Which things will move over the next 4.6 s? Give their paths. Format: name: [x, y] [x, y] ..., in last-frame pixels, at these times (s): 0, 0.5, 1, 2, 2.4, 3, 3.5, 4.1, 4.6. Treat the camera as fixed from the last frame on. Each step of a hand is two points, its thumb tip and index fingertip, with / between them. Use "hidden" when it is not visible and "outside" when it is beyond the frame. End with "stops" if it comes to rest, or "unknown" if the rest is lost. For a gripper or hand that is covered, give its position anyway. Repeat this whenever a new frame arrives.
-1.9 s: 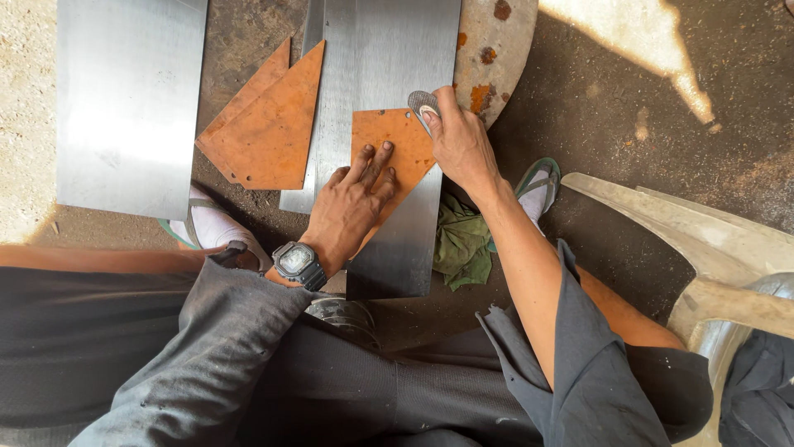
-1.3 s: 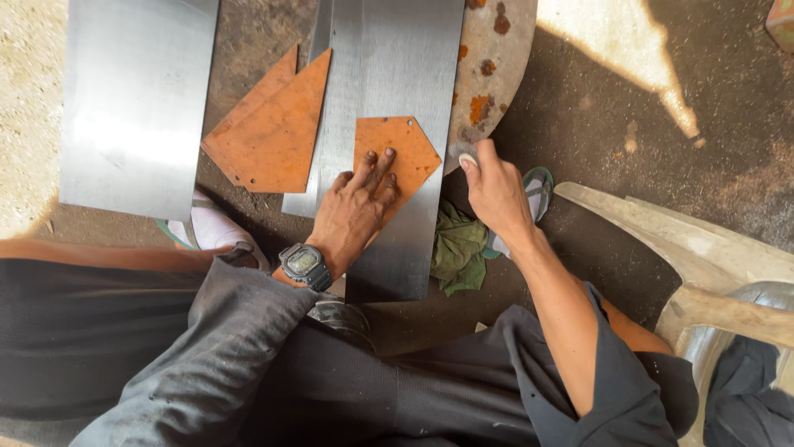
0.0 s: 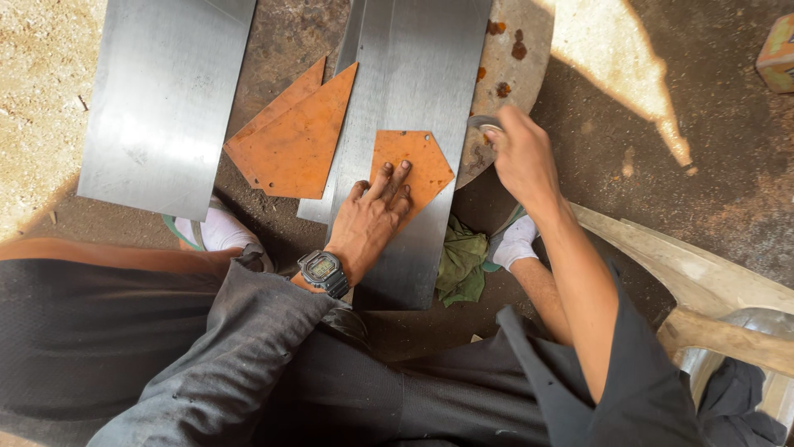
large orange pentagonal template: [407, 178] [432, 203] [440, 214] [383, 152] stops
small orange pentagonal template: [298, 143] [298, 143] [298, 143] [275, 96] [273, 101] [377, 162] [389, 213] [412, 197] [409, 196]
small gray abrasive disc: [486, 127] [453, 237] [455, 236] [455, 240] [455, 241] [456, 238] [455, 230] [426, 244] [484, 198]
long steel sheet: [426, 106] [426, 106] [425, 117] [430, 127] [433, 130] [441, 131] [450, 135] stops
left hand: [381, 218]/[402, 187] [389, 226]/[405, 196] [384, 220]/[403, 201] [284, 142]/[267, 96] [242, 139]/[237, 83] [343, 155]/[352, 135] [397, 230]/[385, 244] [394, 218]/[385, 181] [374, 215]/[384, 186]
right hand: [490, 130]/[495, 128] [434, 242]/[441, 236] [432, 244]/[440, 231] [432, 244]/[444, 249] [434, 244]/[445, 248] [437, 241]/[445, 244] [436, 246]/[443, 235] [407, 242]/[406, 246] [463, 216]/[464, 195]

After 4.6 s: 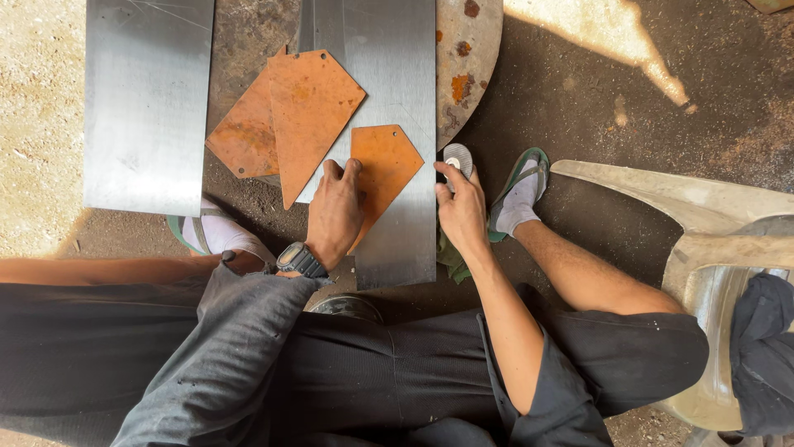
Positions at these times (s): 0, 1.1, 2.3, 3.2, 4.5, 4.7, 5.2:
small gray abrasive disc: [455, 163] [445, 144] [444, 143] [444, 143] [455, 137] stops
left hand: [350, 196]/[354, 166] [362, 222]/[369, 175] stops
right hand: [438, 184]/[436, 163] [415, 176]/[431, 149] [414, 177]/[430, 151] [412, 178]/[428, 149] [422, 168]/[440, 148] stops

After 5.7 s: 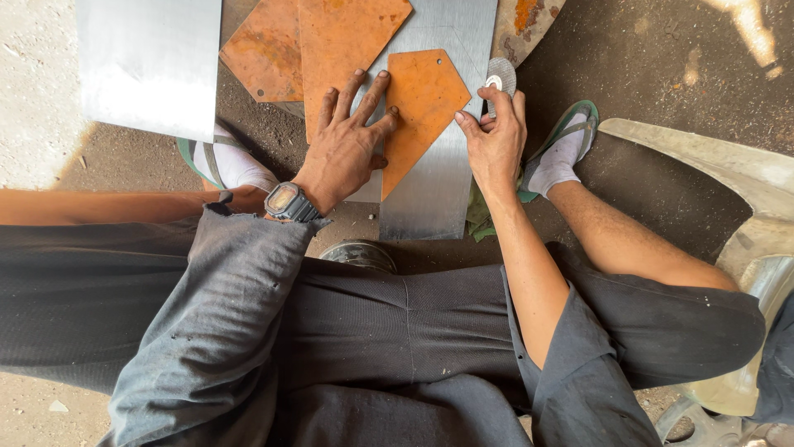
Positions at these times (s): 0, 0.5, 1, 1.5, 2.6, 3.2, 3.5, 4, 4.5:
small orange pentagonal template: [421, 102] [420, 102] [420, 102] [419, 103] [415, 105] [410, 108] stops
small gray abrasive disc: [499, 79] [497, 80] [496, 80] [495, 81] [495, 81] [473, 62] [454, 59] [442, 57] [480, 98]
left hand: [383, 167]/[397, 119] [382, 167]/[398, 118] [383, 167]/[397, 117] [383, 167]/[396, 119] [389, 165]/[389, 135] [389, 157]/[402, 135] [390, 151]/[403, 126] stops
right hand: [455, 116]/[476, 93] [455, 116]/[473, 95] [455, 117]/[470, 97] [456, 117]/[469, 97] [469, 111]/[480, 92] [474, 68]/[480, 58] [451, 59]/[462, 54] [443, 61]/[456, 57] [477, 101]/[488, 99]

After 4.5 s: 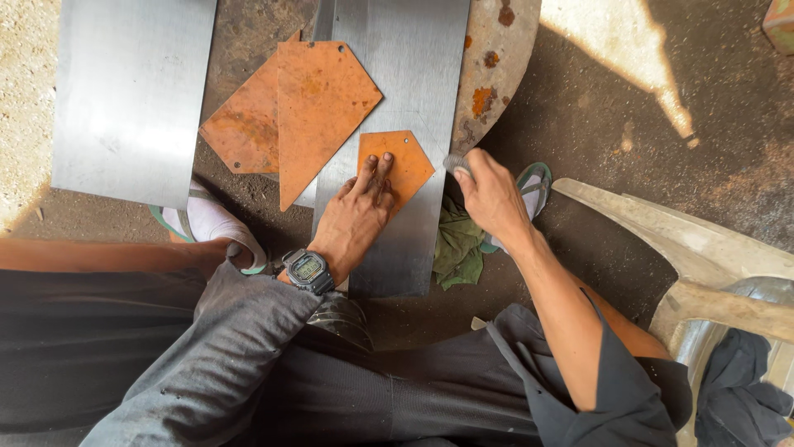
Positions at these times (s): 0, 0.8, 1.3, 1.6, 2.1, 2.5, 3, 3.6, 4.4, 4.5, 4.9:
small orange pentagonal template: [390, 173] [387, 171] [392, 173] [393, 179] [383, 255] [383, 258] [386, 260] [387, 263] [387, 265] [389, 269] [433, 132]
small gray abrasive disc: [458, 166] [368, 123] [470, 120] [463, 217] [445, 278] [455, 261] [476, 225] [483, 213] [481, 213] [483, 212] [489, 187]
long steel sheet: [411, 96] [411, 96] [411, 96] [411, 96] [415, 131] [417, 140] stops
left hand: [370, 211]/[382, 188] [374, 210]/[382, 187] [376, 210]/[381, 192] [370, 218]/[389, 191] [349, 261]/[403, 265] [374, 268]/[382, 264] [361, 276]/[373, 272] [352, 272]/[381, 267] [356, 272]/[392, 266] [357, 276]/[397, 269] [408, 147]/[415, 121]
right hand: [454, 169]/[464, 168] [379, 125]/[384, 123] [473, 126]/[479, 119] [443, 226]/[445, 220] [426, 289]/[434, 288] [439, 273]/[441, 274] [460, 234]/[458, 236] [467, 222]/[463, 225] [466, 223]/[465, 226] [469, 222]/[467, 224] [464, 202]/[472, 184]

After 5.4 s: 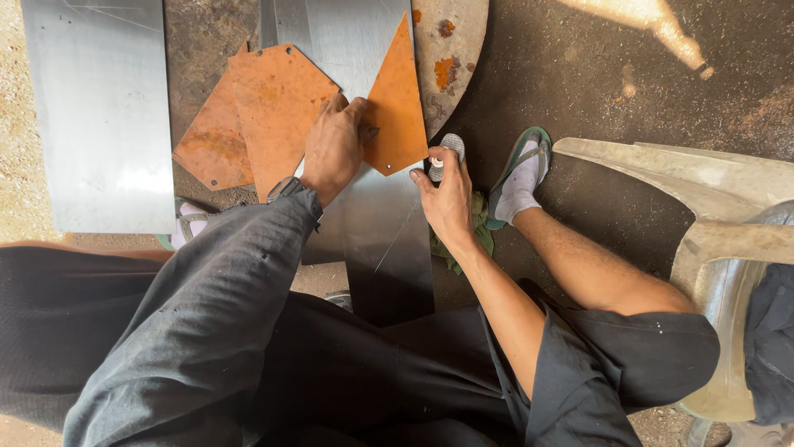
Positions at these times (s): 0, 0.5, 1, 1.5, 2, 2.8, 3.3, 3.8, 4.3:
small orange pentagonal template: [395, 112] [392, 120] [394, 118] [392, 116] [388, 116] [382, 117] stops
small gray abrasive disc: [447, 154] [443, 159] [443, 159] [442, 155] [444, 154] [426, 141] stops
left hand: [368, 130]/[367, 109] [366, 145]/[373, 122] [368, 147]/[372, 124] [366, 148]/[370, 123] [354, 145]/[364, 126] [343, 156]/[344, 135] [344, 158]/[340, 137] [339, 150]/[337, 120] [339, 152]/[330, 122]
right hand: [413, 173]/[432, 152] [412, 170]/[427, 160] [413, 168]/[426, 159] [412, 167]/[425, 158] [408, 170]/[427, 157] [402, 170]/[412, 145] stops

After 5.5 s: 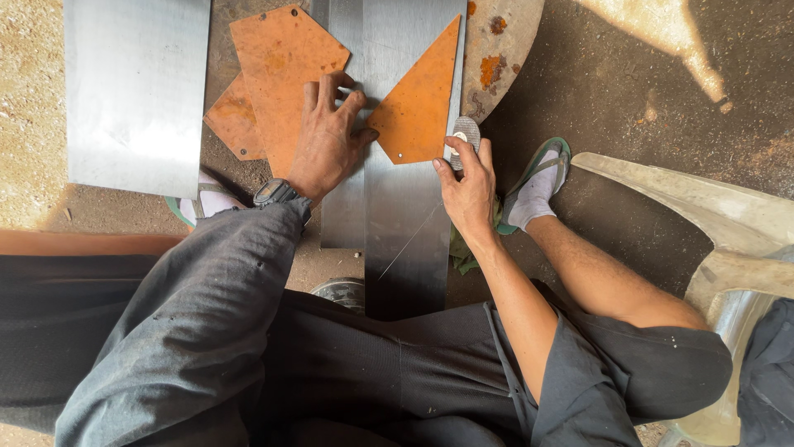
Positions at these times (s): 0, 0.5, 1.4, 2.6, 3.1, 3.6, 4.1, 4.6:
left hand: [374, 139]/[368, 108] [373, 139]/[368, 108] [374, 139]/[368, 109] [373, 140]/[367, 109] [373, 139]/[367, 108] [373, 105]/[382, 76] [391, 127]/[403, 94] [394, 136]/[416, 112]

